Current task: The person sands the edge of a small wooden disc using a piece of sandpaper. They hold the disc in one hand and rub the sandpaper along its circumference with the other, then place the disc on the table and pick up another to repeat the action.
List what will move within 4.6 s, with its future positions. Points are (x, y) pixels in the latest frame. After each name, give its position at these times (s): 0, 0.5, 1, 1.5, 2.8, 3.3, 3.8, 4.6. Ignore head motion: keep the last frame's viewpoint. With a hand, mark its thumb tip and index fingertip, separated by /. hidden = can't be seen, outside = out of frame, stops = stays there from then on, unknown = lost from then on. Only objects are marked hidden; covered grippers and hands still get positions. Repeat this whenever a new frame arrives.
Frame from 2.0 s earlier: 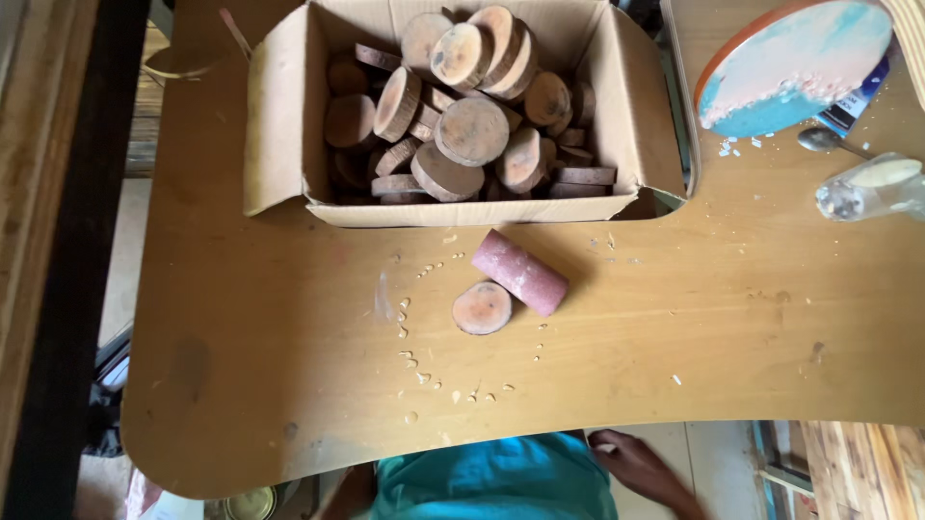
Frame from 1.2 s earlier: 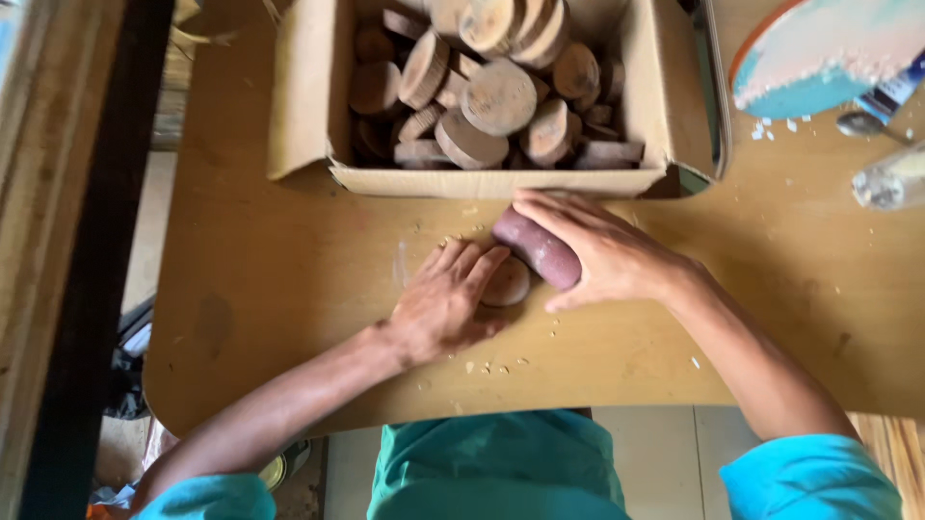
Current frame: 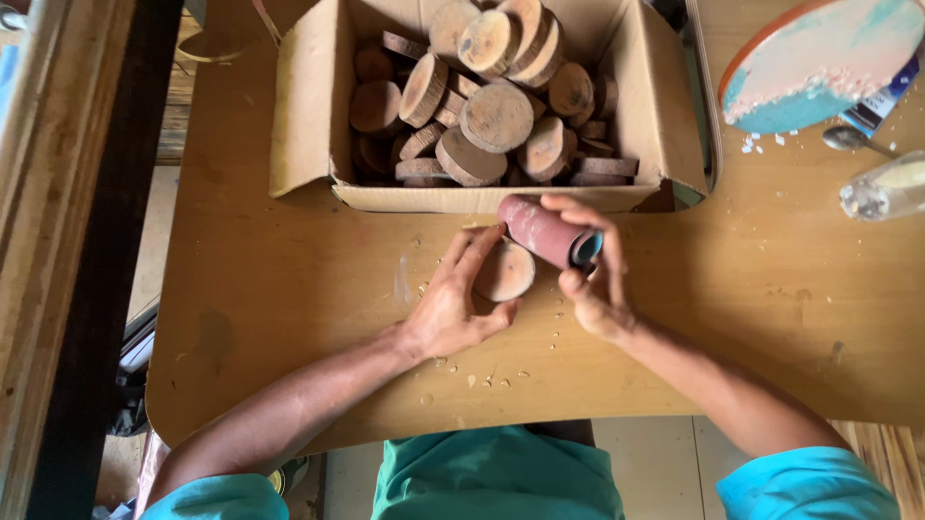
small round wooden disc: (503, 270) (507, 283) (500, 285) (506, 285) (497, 292) stops
rolled maroon sandpaper: (549, 233) (544, 267) (530, 286) (539, 276) (521, 293) (518, 299) stops
left hand: (513, 304)/(501, 225) (518, 315)/(508, 239) (512, 317)/(492, 248) (502, 309)/(506, 243) (485, 271)/(515, 256) (487, 270)/(518, 270) stops
right hand: (564, 280)/(561, 213) (572, 324)/(533, 241) (517, 337)/(523, 260) (519, 313)/(541, 247) (500, 338)/(513, 274) (496, 345)/(510, 284) stops

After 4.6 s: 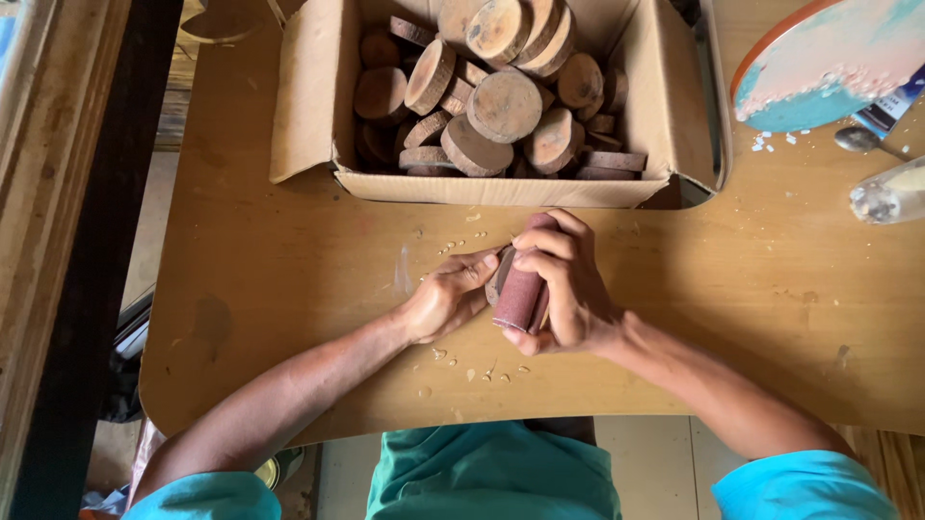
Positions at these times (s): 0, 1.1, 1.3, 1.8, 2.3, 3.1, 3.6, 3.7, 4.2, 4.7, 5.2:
rolled maroon sandpaper: (526, 276) (526, 275) (541, 243) (531, 250) (527, 258) (538, 255) (533, 259) (541, 249) (547, 242) (533, 260) (531, 261)
right hand: (503, 328)/(518, 261) (510, 327)/(515, 257) (517, 294)/(535, 226) (508, 303)/(525, 238) (502, 309)/(518, 244) (505, 304)/(521, 233) (499, 305)/(524, 234) (507, 291)/(533, 224) (506, 296)/(537, 229) (500, 317)/(518, 253) (503, 317)/(535, 253)

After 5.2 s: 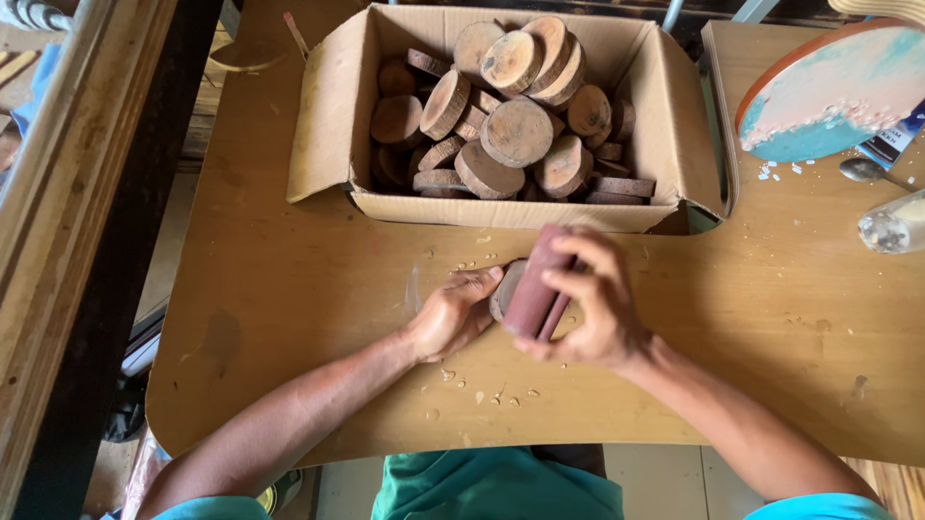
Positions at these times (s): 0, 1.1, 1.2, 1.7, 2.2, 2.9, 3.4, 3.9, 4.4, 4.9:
rolled maroon sandpaper: (541, 283) (526, 326) (529, 313) (544, 286) (555, 269) (545, 276) (555, 268) (570, 258) (580, 250) (575, 259)
right hand: (512, 339)/(545, 276) (505, 383)/(521, 321) (509, 372)/(528, 309) (516, 344)/(541, 281) (520, 321)/(553, 261) (508, 323)/(540, 268) (516, 311)/(548, 258) (521, 300)/(565, 248) (528, 291)/(573, 239) (525, 301)/(564, 247)

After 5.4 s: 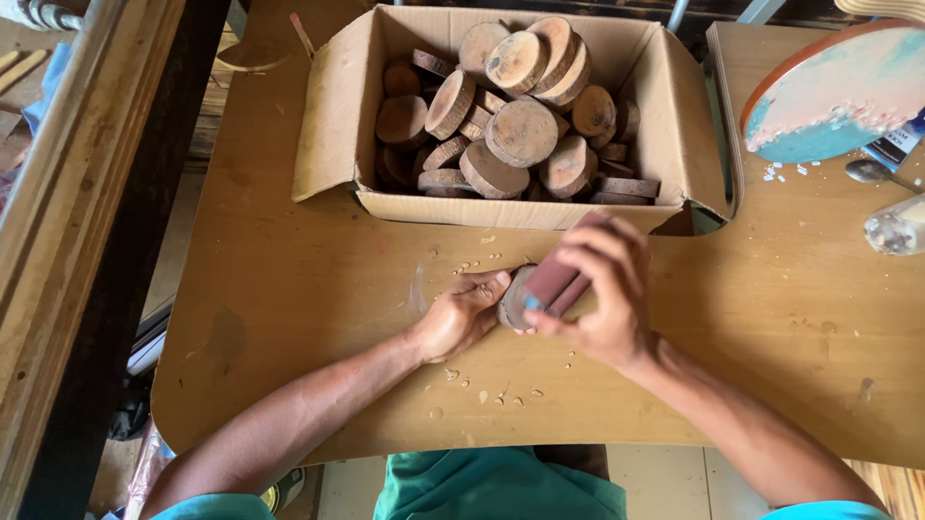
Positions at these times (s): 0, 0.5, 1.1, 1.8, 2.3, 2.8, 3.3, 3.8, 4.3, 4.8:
rolled maroon sandpaper: (567, 269) (546, 285) (552, 280) (533, 311) (539, 297) (561, 266) (569, 263) (551, 286) (542, 316) (533, 336)
right hand: (520, 313)/(557, 258) (511, 338)/(543, 278) (516, 329)/(547, 270) (506, 367)/(526, 306) (506, 348)/(543, 290) (524, 310)/(568, 260) (523, 310)/(572, 262) (522, 352)/(549, 292) (524, 379)/(536, 321) (519, 396)/(525, 341)

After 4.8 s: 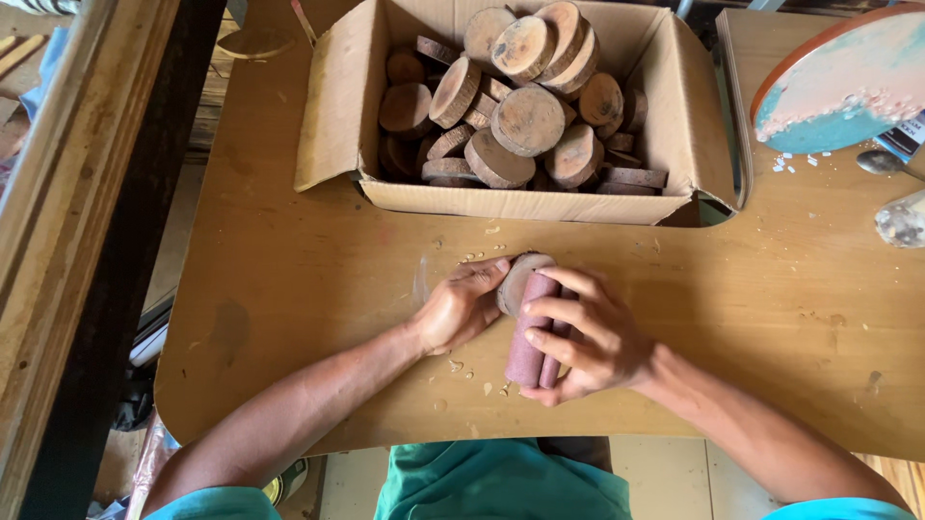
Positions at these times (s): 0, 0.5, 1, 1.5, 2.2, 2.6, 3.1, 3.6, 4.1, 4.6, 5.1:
small round wooden disc: (525, 285) (514, 262) (516, 262) (510, 256) (508, 256) (505, 258) (501, 268) (487, 260) (488, 257) (491, 257) (513, 280)
rolled maroon sandpaper: (538, 329) (544, 285) (548, 275) (546, 266) (536, 263) (531, 275) (539, 276) (531, 268) (524, 264) (535, 261) (554, 271)
left hand: (512, 256)/(541, 253) (493, 260)/(523, 226) (492, 269)/(519, 225) (488, 264)/(513, 222) (490, 262)/(518, 220) (532, 307)/(515, 225) (532, 294)/(522, 244) (511, 277)/(497, 234) (514, 280)/(494, 229) (504, 275)/(499, 222) (533, 309)/(531, 244)
right hand: (523, 389)/(530, 334) (541, 345)/(531, 289) (548, 312)/(573, 250) (558, 288)/(556, 247) (553, 290)/(549, 275) (541, 295)/(559, 292) (568, 284)/(574, 270) (546, 311)/(531, 282) (528, 303)/(524, 266) (510, 320)/(543, 253) (536, 300)/(560, 236)

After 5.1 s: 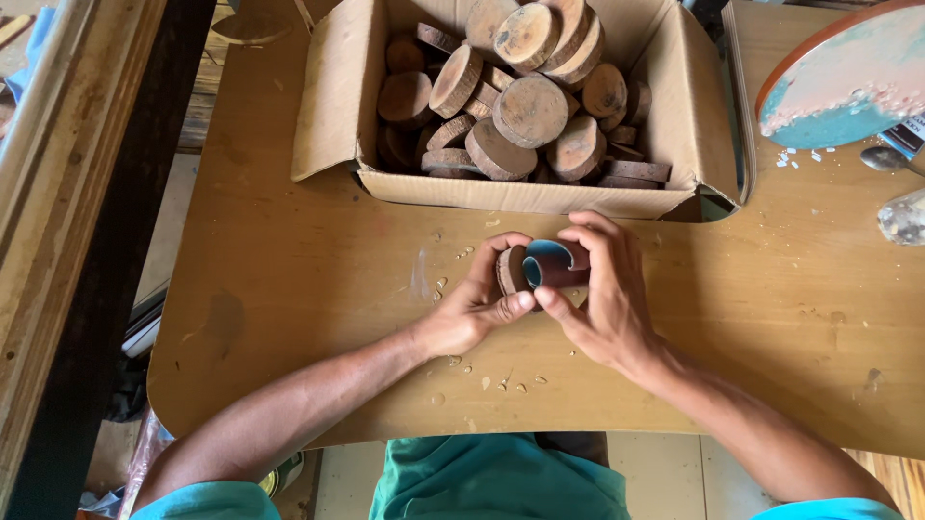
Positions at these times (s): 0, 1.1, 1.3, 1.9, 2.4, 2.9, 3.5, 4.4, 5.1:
rolled maroon sandpaper: (555, 264) (570, 256) (571, 257) (565, 263) (555, 255) (547, 275) (577, 241) (592, 233) (575, 249)
left hand: (534, 303)/(532, 238) (505, 253)/(533, 225) (505, 252)/(534, 226) (504, 250)/(532, 228) (498, 246)/(528, 225) (502, 251)/(529, 228) (507, 268)/(540, 235) stops
right hand: (536, 294)/(561, 229) (542, 299)/(556, 249) (540, 307)/(545, 264) (534, 313)/(537, 276) (529, 308)/(537, 265) (519, 328)/(521, 292) (542, 286)/(551, 249) (549, 276)/(559, 240) (538, 295)/(546, 259)

